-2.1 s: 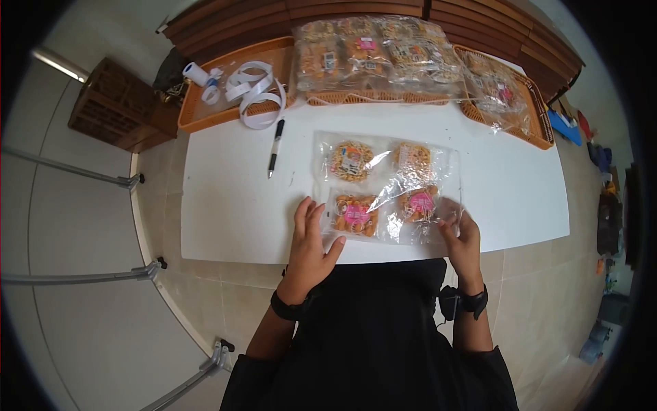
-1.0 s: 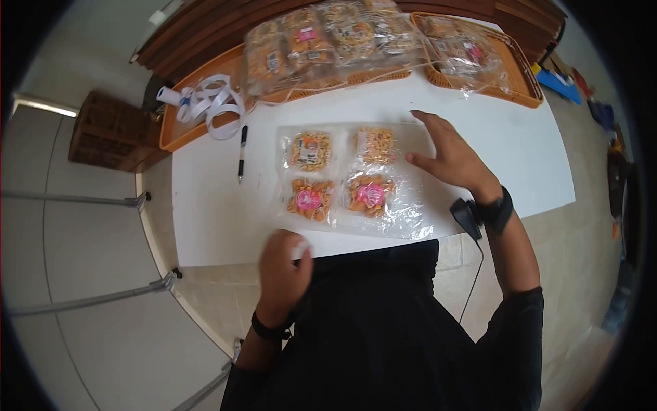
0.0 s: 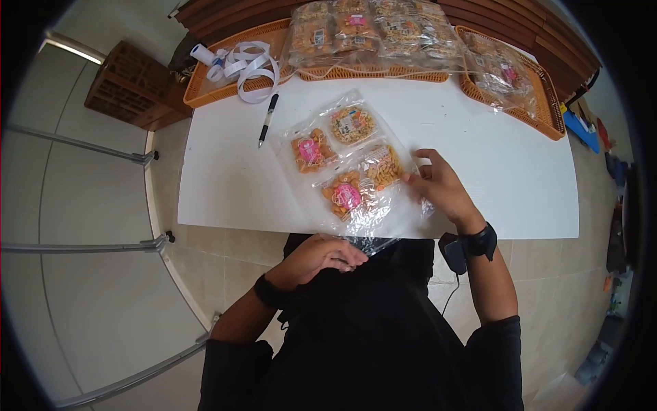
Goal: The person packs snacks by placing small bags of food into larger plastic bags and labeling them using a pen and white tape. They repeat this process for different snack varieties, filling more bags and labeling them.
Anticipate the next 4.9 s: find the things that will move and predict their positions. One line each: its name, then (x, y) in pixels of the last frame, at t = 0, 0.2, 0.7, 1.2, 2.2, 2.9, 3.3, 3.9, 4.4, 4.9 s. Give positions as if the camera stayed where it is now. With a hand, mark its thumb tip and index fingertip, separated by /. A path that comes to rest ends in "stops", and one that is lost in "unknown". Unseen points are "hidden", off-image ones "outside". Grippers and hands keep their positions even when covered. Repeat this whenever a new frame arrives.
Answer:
clear plastic bag of four snack packets: (354, 170) (339, 172) (334, 175) (336, 181) (336, 179) (336, 176) stops
left hand: (346, 244)/(355, 263) (325, 248)/(329, 266) (308, 235)/(319, 244) (271, 240)/(270, 231) (305, 232)/(321, 224) (300, 234)/(313, 217) stops
right hand: (404, 176)/(416, 161) (392, 195)/(409, 186) (381, 212)/(401, 202) (426, 230)/(421, 204) (388, 240)/(371, 211) (384, 240)/(370, 206) (382, 238)/(370, 205) (384, 239)/(371, 206) stops

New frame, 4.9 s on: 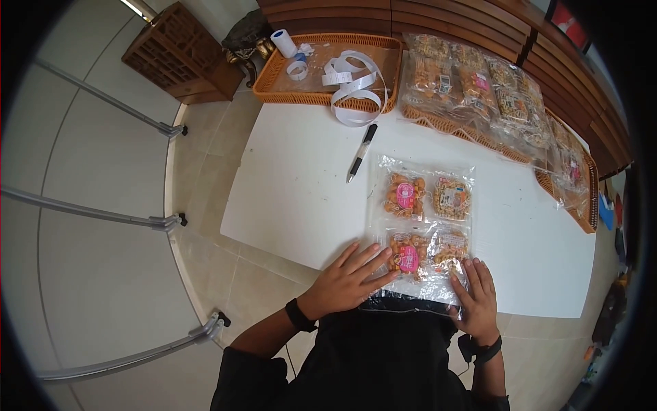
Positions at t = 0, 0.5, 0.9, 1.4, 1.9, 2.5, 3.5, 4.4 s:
curled white label strip: (355, 87) (355, 87) (355, 87) (362, 92) (369, 119) (384, 146) (378, 151) (376, 146)
left hand: (377, 287)/(395, 273) (351, 281)/(382, 269) (331, 120)/(329, 100) (351, 70)/(357, 57) (394, 196)/(410, 188) (399, 226)/(406, 188) (409, 273)/(422, 266) (404, 204)/(400, 187)
right hand: (454, 305)/(452, 277) (457, 309)/(455, 278) (463, 311)/(461, 275) (464, 311)/(461, 273) (473, 292)/(480, 233) (437, 257)/(443, 252) (424, 205)/(417, 205) (420, 216)/(422, 206)

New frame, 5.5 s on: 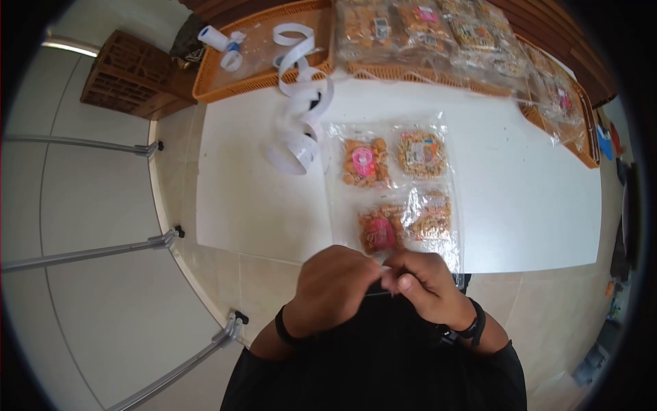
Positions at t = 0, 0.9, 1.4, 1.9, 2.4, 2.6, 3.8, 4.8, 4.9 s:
black pen: (313, 106) (313, 106) (313, 106) (313, 106) (313, 106) (313, 106) (294, 112) (502, 266) (496, 254)
small white sticker label: (386, 269) (477, 190) (460, 180) (443, 171) (426, 163) stops
left hand: (369, 271)/(371, 263) (411, 193)/(418, 154) (418, 239)/(424, 185) (414, 239)/(424, 186) (301, 141)/(303, 125) (270, 104)/(274, 102) (293, 123)/(285, 123) (476, 279)/(488, 251) (459, 277)/(474, 231)
right hand: (393, 278)/(386, 270) (482, 192)/(477, 200) (423, 158)/(435, 164) (428, 161)/(457, 131) (480, 172)/(480, 166) (472, 178)/(476, 170) (474, 184)/(478, 179) (450, 281)/(455, 265) (456, 269)/(458, 256)

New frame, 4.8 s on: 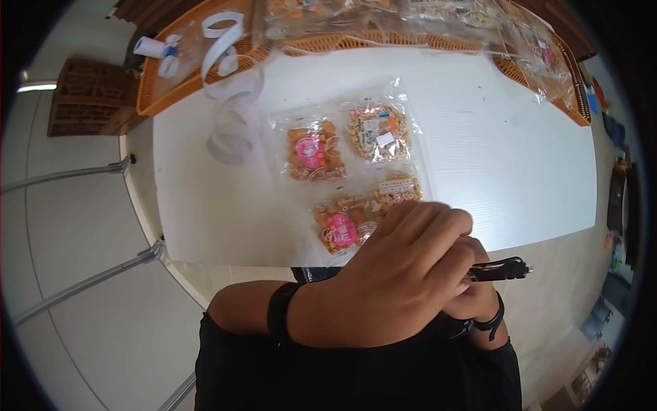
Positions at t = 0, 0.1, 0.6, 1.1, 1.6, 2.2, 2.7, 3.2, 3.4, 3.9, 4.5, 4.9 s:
black pen: (483, 272) (475, 256) (437, 131) (428, 138) (433, 138) (429, 136) (446, 135) (457, 193) (432, 228) (208, 181) (190, 166) (192, 164)
left hand: (451, 285)/(464, 253) (431, 281)/(446, 227) (374, 217)/(391, 162) (368, 218)/(390, 163) (368, 217)/(388, 168) (367, 216)/(386, 167) (368, 210)/(388, 161) (379, 286)/(382, 231) (420, 293)/(414, 257) (230, 212)/(225, 205) (201, 183)/(192, 187) (203, 181)/(192, 188)
right hand: (420, 286)/(425, 267) (427, 271)/(428, 256) (400, 144)/(407, 130) (391, 143)/(402, 132) (394, 141)/(404, 134) (390, 140)/(401, 132) (405, 129)/(414, 121) (435, 164)/(436, 158) (419, 228)/(415, 209) (486, 194)/(483, 179) (481, 180)/(484, 176) (482, 181)/(486, 179)

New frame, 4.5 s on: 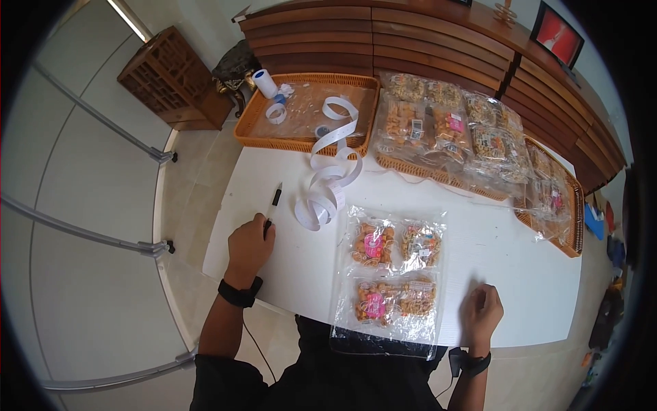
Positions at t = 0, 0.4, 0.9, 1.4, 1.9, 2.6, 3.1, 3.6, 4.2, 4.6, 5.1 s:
clear plastic bag of four snack packets: (392, 279) (392, 279) (392, 279) (392, 279) (392, 279) (392, 279) (392, 279) (390, 279) (409, 274) (414, 273) (425, 288)
black pen: (272, 211) (273, 209) (283, 219) stops
small white sticker label: (425, 253) (425, 253) (425, 253) (425, 253) (425, 253) (425, 253) (425, 253) (425, 253) (429, 232) (421, 227) (422, 239)
left hand: (272, 227)/(263, 226) (275, 227)/(262, 227) (281, 251)/(263, 233) (313, 278)/(306, 261) outside outside outside (347, 286)/(334, 256) (356, 252)/(350, 251) (406, 233)/(382, 216) (411, 253)/(388, 241)
right hand: (478, 294)/(480, 291) (478, 294)/(481, 293) (476, 297)/(479, 295) (475, 299)/(480, 297) (476, 295)/(479, 295) (476, 294)/(479, 294) (475, 295)/(479, 294) (441, 297)/(453, 269) (486, 280)/(494, 259) (454, 360)/(451, 349) (470, 320)/(467, 320)

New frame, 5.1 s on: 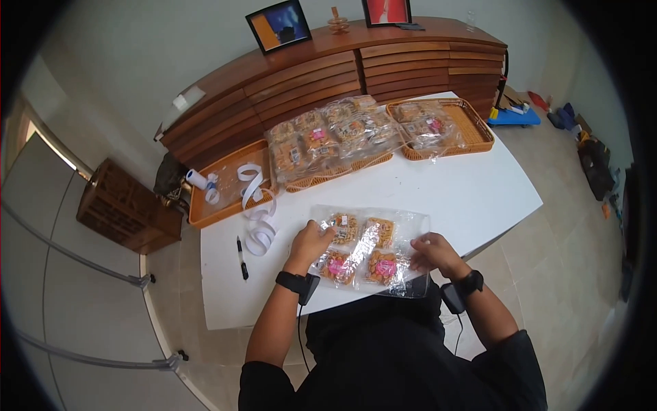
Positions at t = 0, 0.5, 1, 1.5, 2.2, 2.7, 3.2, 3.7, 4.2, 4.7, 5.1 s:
clear plastic bag of four snack packets: (368, 250) (387, 239) (389, 225) (397, 217) (465, 137) (461, 125) (469, 126) stops
small white sticker label: (344, 220) (363, 212) (367, 197) (369, 191) (464, 108) (466, 109) hidden hidden hidden hidden hidden
left hand: (334, 230)/(318, 234) (350, 217)/(341, 220) (361, 220)/(344, 225) (356, 246)/(352, 233) (429, 116)/(424, 109) (430, 93)/(427, 90) (447, 108)/(437, 102) (380, 209)/(378, 211) (304, 245)/(306, 247) (305, 218)/(305, 216) (310, 212)/(308, 207)
right hand: (413, 245)/(414, 248) (430, 228)/(433, 226) (429, 201)/(438, 180) (433, 186)/(430, 177) (508, 130)/(507, 127) (492, 129)/(490, 126) (493, 136)/(498, 133) (429, 192)/(431, 184) (356, 201)/(362, 201) (353, 190)/(352, 187) (322, 160)/(319, 171)

